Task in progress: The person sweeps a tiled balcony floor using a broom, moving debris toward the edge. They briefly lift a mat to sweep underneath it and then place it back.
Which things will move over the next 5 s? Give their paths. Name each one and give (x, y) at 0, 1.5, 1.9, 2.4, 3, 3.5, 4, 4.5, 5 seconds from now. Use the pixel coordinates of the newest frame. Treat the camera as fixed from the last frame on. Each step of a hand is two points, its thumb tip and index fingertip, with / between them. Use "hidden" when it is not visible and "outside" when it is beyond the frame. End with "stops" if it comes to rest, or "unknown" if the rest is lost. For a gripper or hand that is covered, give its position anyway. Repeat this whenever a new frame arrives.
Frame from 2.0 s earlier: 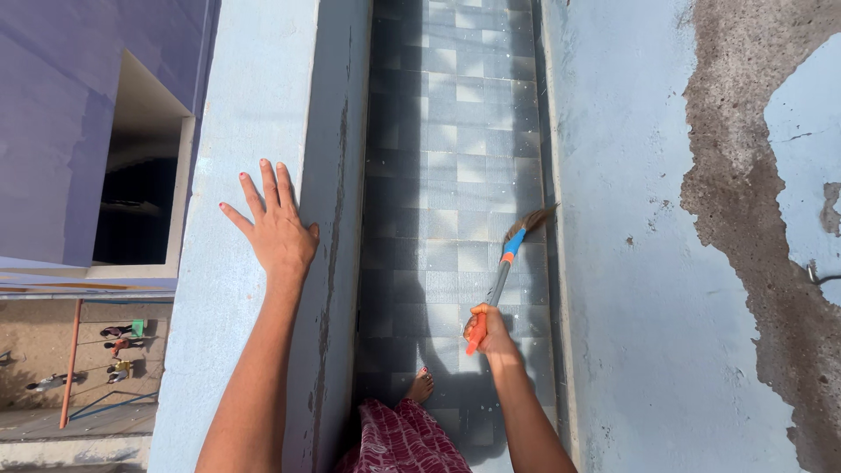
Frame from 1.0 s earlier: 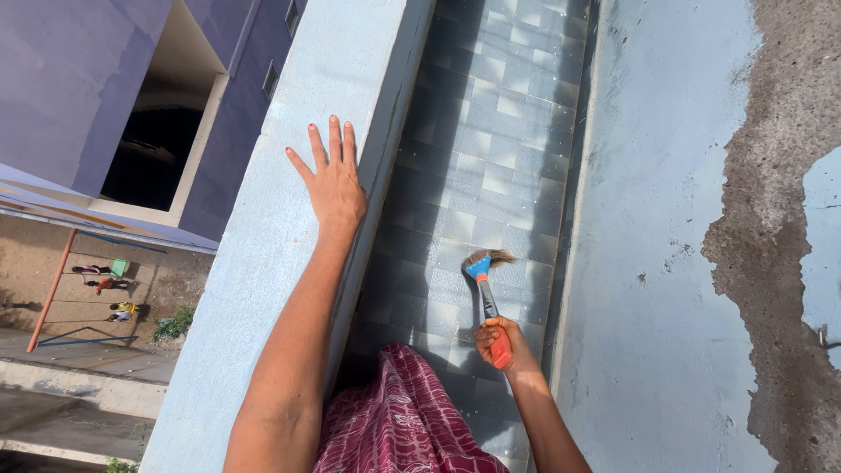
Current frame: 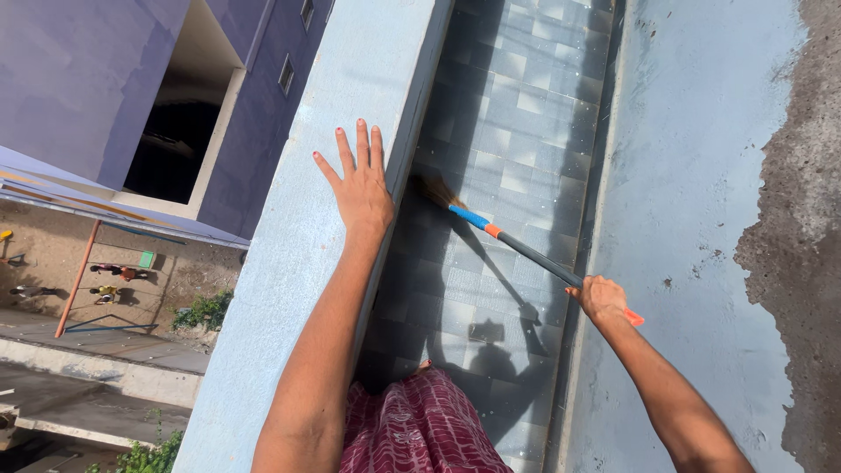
grass broom with blue, grey and orange handle: (509, 240) (584, 235) (587, 300) (570, 346) (534, 284) (531, 302) (497, 277) (501, 290) (506, 297)
left hand: (364, 191)/(372, 127) (374, 186)/(377, 115) (403, 187)/(382, 116) (406, 168)/(408, 88) (410, 165)/(410, 85) (411, 180)/(407, 105) (409, 207)/(394, 149) (384, 196)/(372, 147) (381, 194)/(358, 168)
right hand: (565, 291)/(592, 293) (627, 294)/(653, 306) (652, 323)/(675, 324) (562, 423)/(553, 436) (497, 344)/(500, 350) (509, 348)/(509, 350) (499, 318)/(500, 326) (548, 378)/(553, 376) (582, 334)/(592, 325)

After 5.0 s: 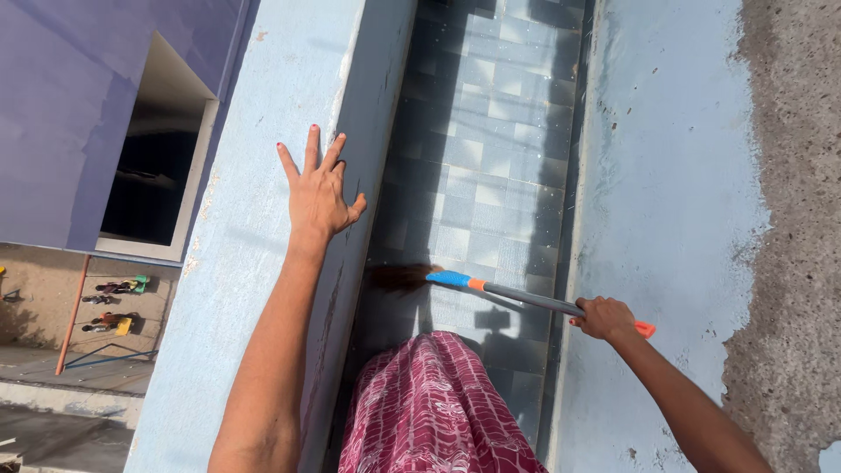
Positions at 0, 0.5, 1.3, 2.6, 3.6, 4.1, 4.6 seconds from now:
grass broom with blue, grey and orange handle: (497, 290) (484, 298) (521, 242) (582, 256) (518, 292) (525, 276) (477, 238)
left hand: (358, 199)/(335, 177) (360, 198)/(337, 183) (360, 202)/(337, 190) (366, 195)/(354, 171) (348, 100)/(338, 82) (357, 137)/(354, 117) (350, 133)/(347, 118)
right hand: (572, 320)/(582, 310) (562, 301)/(580, 284) (586, 270)/(610, 271) (632, 311)/(657, 325) (514, 314)/(513, 325) (507, 310)/(507, 316) (470, 284)/(473, 290)

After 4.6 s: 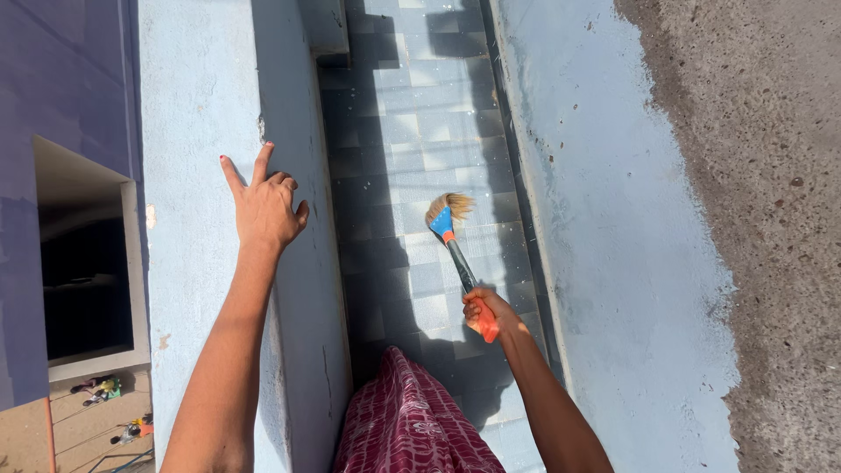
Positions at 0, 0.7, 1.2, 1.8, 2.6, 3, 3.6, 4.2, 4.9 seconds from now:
grass broom with blue, grey and orange handle: (455, 250) (410, 269) (394, 259) (425, 267) (425, 230) (395, 191) (388, 200) (370, 219) (407, 228)
left hand: (298, 208)/(290, 194) (293, 214)/(282, 206) (292, 222)/(282, 209) (289, 212)/(247, 159) (284, 222)/(247, 157) (266, 219)/(248, 153) (312, 187)/(278, 131) (307, 199)/(288, 137) (306, 202)/(292, 141)
right hand: (465, 295)/(470, 299) (409, 310)/(419, 316) (432, 301)/(436, 307) (500, 272)/(513, 274) (489, 221)/(497, 222) (461, 204)/(467, 207) (428, 231)/(435, 233) (425, 245)/(431, 250) (467, 245)/(472, 250)

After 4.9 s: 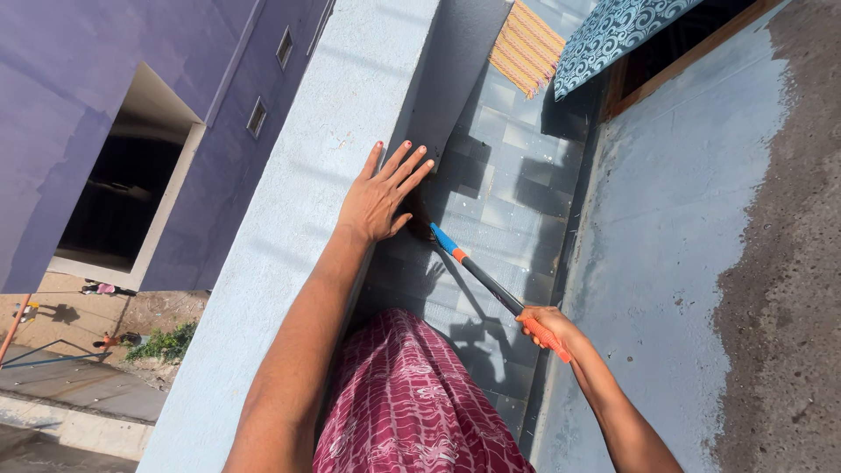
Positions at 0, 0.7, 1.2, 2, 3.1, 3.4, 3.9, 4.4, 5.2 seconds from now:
grass broom with blue, grey and orange handle: (470, 267) (501, 267) (517, 296) (550, 338) (522, 300) (506, 301) (515, 267) (493, 234) (504, 209)
left hand: (408, 219)/(430, 160) (421, 207)/(425, 155) (407, 209)/(410, 158) (396, 214)/(404, 162) (387, 218)/(397, 162) (383, 220)/(393, 162) (376, 222)/(384, 164) (376, 220)/(378, 161) (437, 173)/(449, 122)
right hand: (519, 316)/(521, 321) (532, 337)/(531, 335) (557, 379)/(557, 374) (576, 414)/(574, 416) (529, 332)/(521, 330) (502, 337)/(494, 338) (505, 327)/(499, 327) (512, 320)/(517, 327) (552, 250)/(550, 250)

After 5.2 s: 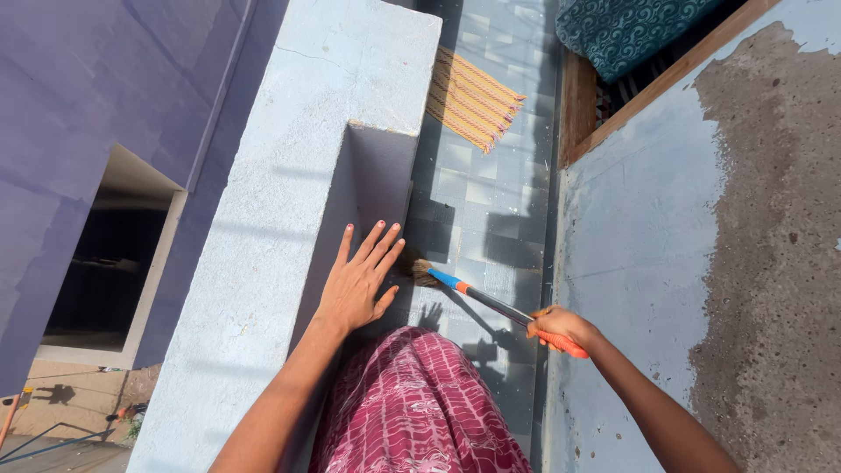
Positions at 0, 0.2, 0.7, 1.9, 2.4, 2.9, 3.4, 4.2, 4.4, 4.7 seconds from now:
grass broom with blue, grey and orange handle: (476, 294) (483, 250) (484, 279) (542, 271) (555, 284) (532, 313) (529, 296) (532, 243) (533, 252) (541, 205)
left hand: (394, 289)/(399, 239) (404, 266)/(411, 217) (415, 214)/(426, 169) (397, 200)/(423, 159) (399, 205)/(424, 163) (398, 207)/(418, 163) (395, 208)/(413, 162) (403, 205)/(415, 157) (402, 214)/(411, 164) (412, 218)/(418, 174)
right hand: (528, 335)/(528, 332) (519, 316)/(517, 308) (525, 316)/(527, 319) (584, 335)/(583, 330) (584, 365)/(585, 374) (549, 336)/(537, 333) (556, 314)/(546, 312) (529, 299)/(524, 296) (544, 261)/(536, 259) (531, 246)/(528, 247)

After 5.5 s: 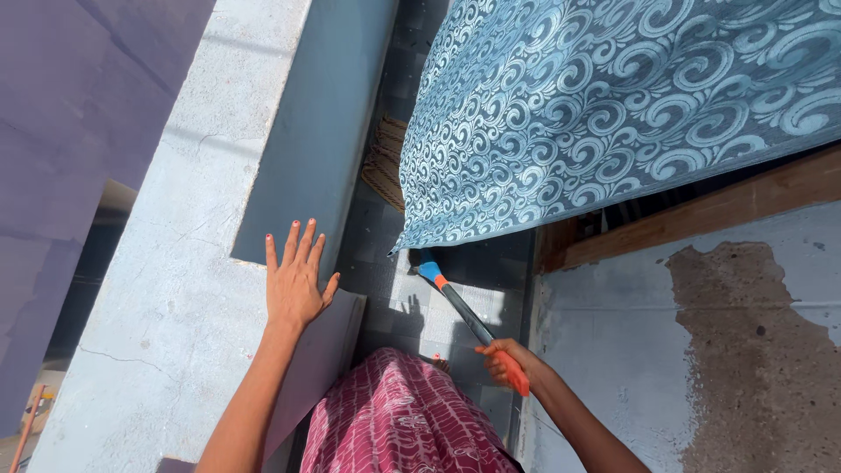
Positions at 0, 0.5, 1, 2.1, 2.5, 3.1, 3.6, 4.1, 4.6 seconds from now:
grass broom with blue, grey and orange handle: (451, 294) (446, 303) (450, 282) (492, 189) (522, 215) (528, 261) (575, 218) (524, 213) (541, 205)
yellow striped woven mat: (386, 163) (386, 163) (386, 163) (386, 163) (386, 163) (430, 343) (432, 318) (413, 264) (399, 219)
left hand: (334, 276)/(319, 236) (329, 275)/(313, 240) (337, 278)/(313, 246) (393, 331)/(380, 330) (385, 339)/(370, 338) (394, 353)/(382, 352) (373, 316)/(374, 332) (421, 262)/(421, 263) (396, 208)/(380, 192)
right hand: (486, 354)/(478, 353) (516, 361)/(508, 335) (523, 337)/(514, 314) (539, 306)/(536, 291) (598, 345)/(594, 328) (608, 413)/(606, 384) (685, 418)/(683, 380) (600, 346)/(599, 338) (585, 266)/(586, 272)

